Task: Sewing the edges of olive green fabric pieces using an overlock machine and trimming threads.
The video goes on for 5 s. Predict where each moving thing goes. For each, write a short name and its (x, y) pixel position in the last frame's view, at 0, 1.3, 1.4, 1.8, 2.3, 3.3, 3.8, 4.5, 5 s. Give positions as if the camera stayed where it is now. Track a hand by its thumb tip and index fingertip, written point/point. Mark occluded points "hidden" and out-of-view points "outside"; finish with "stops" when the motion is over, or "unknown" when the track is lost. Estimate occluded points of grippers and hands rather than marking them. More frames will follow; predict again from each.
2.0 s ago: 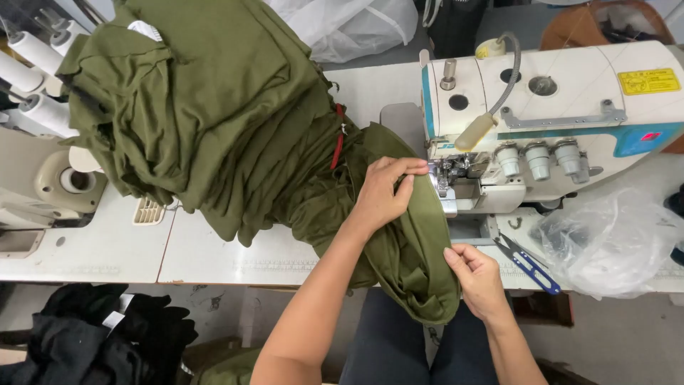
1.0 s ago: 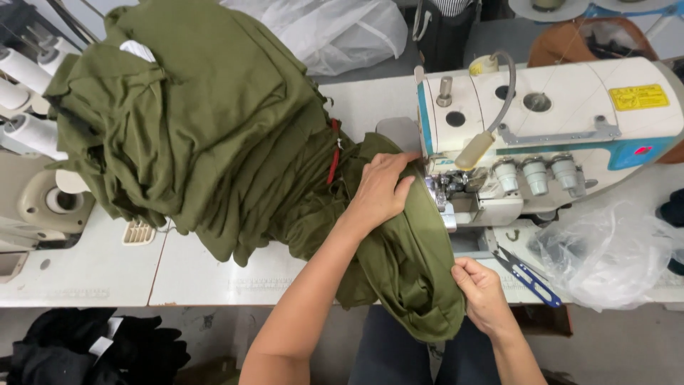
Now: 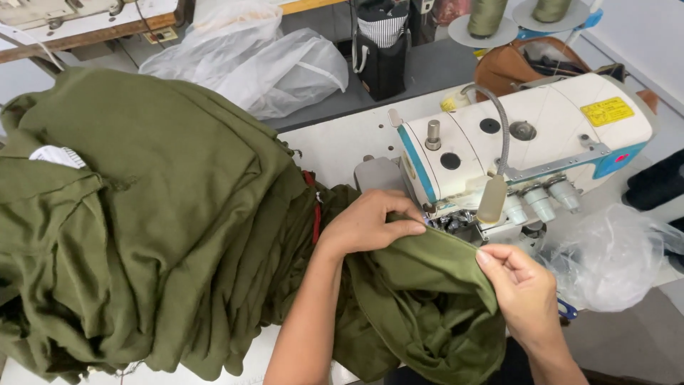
olive green garment: (419, 297) (425, 294) (427, 294) (433, 298) (428, 294) (421, 299) (423, 297) (422, 296) (407, 307)
left hand: (424, 227)/(424, 228) (401, 218)/(401, 219) (404, 217)/(403, 222) (410, 221)/(407, 232) (392, 221)/(391, 223) (406, 221)/(409, 228) (412, 218)/(407, 230) (414, 212)/(389, 232) (384, 225)/(381, 230)
right hand: (482, 256)/(477, 255) (526, 250)/(520, 250) (533, 252)/(526, 253) (542, 260)/(536, 259) (542, 265)/(537, 265) (500, 247)/(491, 252) (507, 248)/(500, 250) (505, 249)/(498, 251) (512, 236)/(500, 234)

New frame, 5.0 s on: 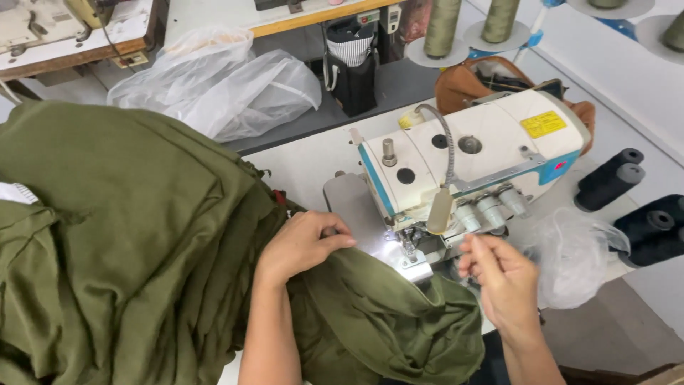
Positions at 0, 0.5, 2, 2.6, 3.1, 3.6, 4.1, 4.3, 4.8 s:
right hand: (475, 243)/(465, 241) (498, 235)/(501, 230) (510, 219)/(527, 207) (491, 218)/(494, 216) (478, 219)/(488, 220) (479, 229)/(474, 234) (477, 238)/(467, 245) (528, 240)/(520, 243) (507, 215)/(512, 210)

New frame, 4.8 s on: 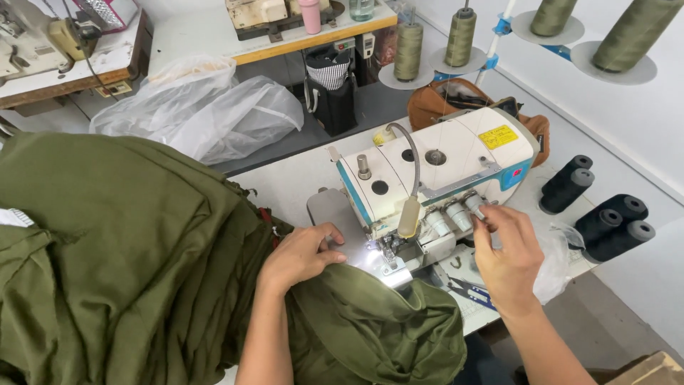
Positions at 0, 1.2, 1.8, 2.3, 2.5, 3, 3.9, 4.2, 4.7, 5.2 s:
right hand: (478, 216)/(482, 211) (467, 203)/(479, 197) (470, 207)/(482, 198) (489, 221)/(493, 226) (490, 220)/(496, 215) (486, 191)/(486, 186) (506, 218)/(512, 207) (478, 227)/(478, 224) (456, 238)/(451, 241) (466, 249)/(459, 246)

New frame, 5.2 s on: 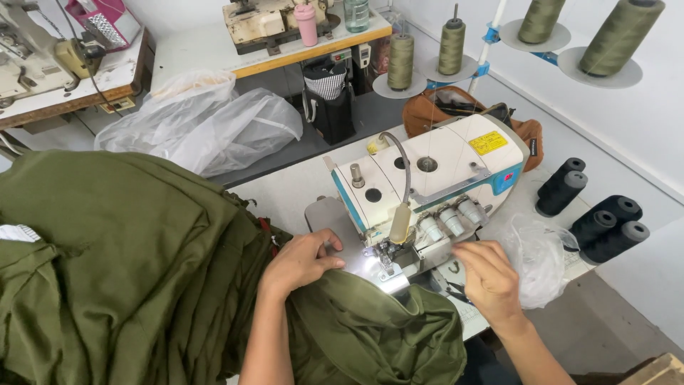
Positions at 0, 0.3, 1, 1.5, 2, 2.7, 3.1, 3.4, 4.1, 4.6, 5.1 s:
olive green garment: (372, 328) (373, 329) (374, 329) (375, 328) (373, 328) (374, 328) (373, 325) (373, 326) (368, 335) (355, 335) (356, 341)
left hand: (341, 261)/(338, 254) (342, 262)/(339, 254) (341, 262)/(339, 251) (341, 259)/(339, 250) (342, 261)/(338, 253) (342, 262)/(338, 255) (341, 263)/(339, 253) (340, 262)/(338, 253) (340, 263)/(339, 252) (349, 269)/(345, 261) (342, 285)/(338, 282)
right hand: (460, 253)/(452, 250) (465, 241)/(466, 232) (459, 233)/(454, 231) (453, 232)/(450, 226) (458, 250)/(444, 250) (486, 224)/(486, 221) (469, 197)/(467, 194) (479, 192)/(474, 191) (458, 274)/(457, 267) (384, 344)/(388, 334) (387, 338)/(386, 333)

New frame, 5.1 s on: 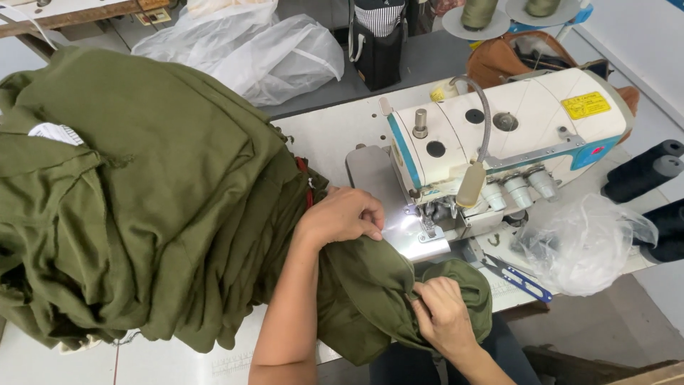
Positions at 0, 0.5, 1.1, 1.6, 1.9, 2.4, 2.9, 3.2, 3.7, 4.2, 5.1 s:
olive green garment: (385, 294) (385, 295) (386, 295) (385, 294) (385, 294) (386, 290) (390, 287) (392, 288) (395, 284) (393, 279) (391, 268)
left hand: (378, 238)/(375, 234) (381, 239)/(376, 236) (381, 238)/(377, 234) (383, 239)/(376, 234) (382, 239)/(377, 234) (367, 213)/(372, 225) (375, 204)/(379, 214) (391, 226)/(388, 225) (390, 205)/(385, 213) (369, 183)/(369, 191) (335, 160)/(335, 164)
right hand: (415, 296)/(415, 292) (417, 297)/(415, 291) (418, 297)/(415, 290) (419, 297)/(416, 292) (419, 297)/(415, 290) (439, 287)/(443, 282) (442, 287)/(436, 286) (453, 279)/(444, 282) (463, 272)/(450, 268) (455, 269)/(446, 261) (458, 280)/(454, 263)

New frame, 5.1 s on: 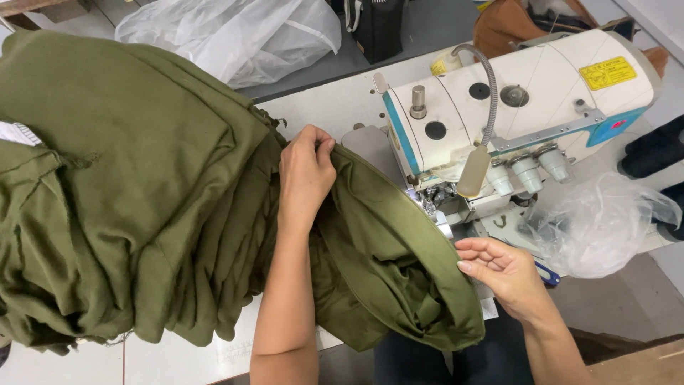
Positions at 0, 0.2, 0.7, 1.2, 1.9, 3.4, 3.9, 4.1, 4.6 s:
olive green garment: (390, 257) (391, 258) (390, 271) (386, 326) (375, 295) (381, 272) stops
left hand: (327, 143)/(328, 148) (327, 148)/(329, 152) (356, 198)/(343, 182) (303, 207)/(303, 211) (421, 251)/(422, 228) (422, 218)/(400, 181) stops
right hand: (461, 266)/(456, 248) (461, 265)/(456, 248) (450, 266)/(442, 263) (434, 317)/(423, 322) (442, 271)/(430, 270) (449, 254)/(439, 251) (447, 256)/(437, 253) stops

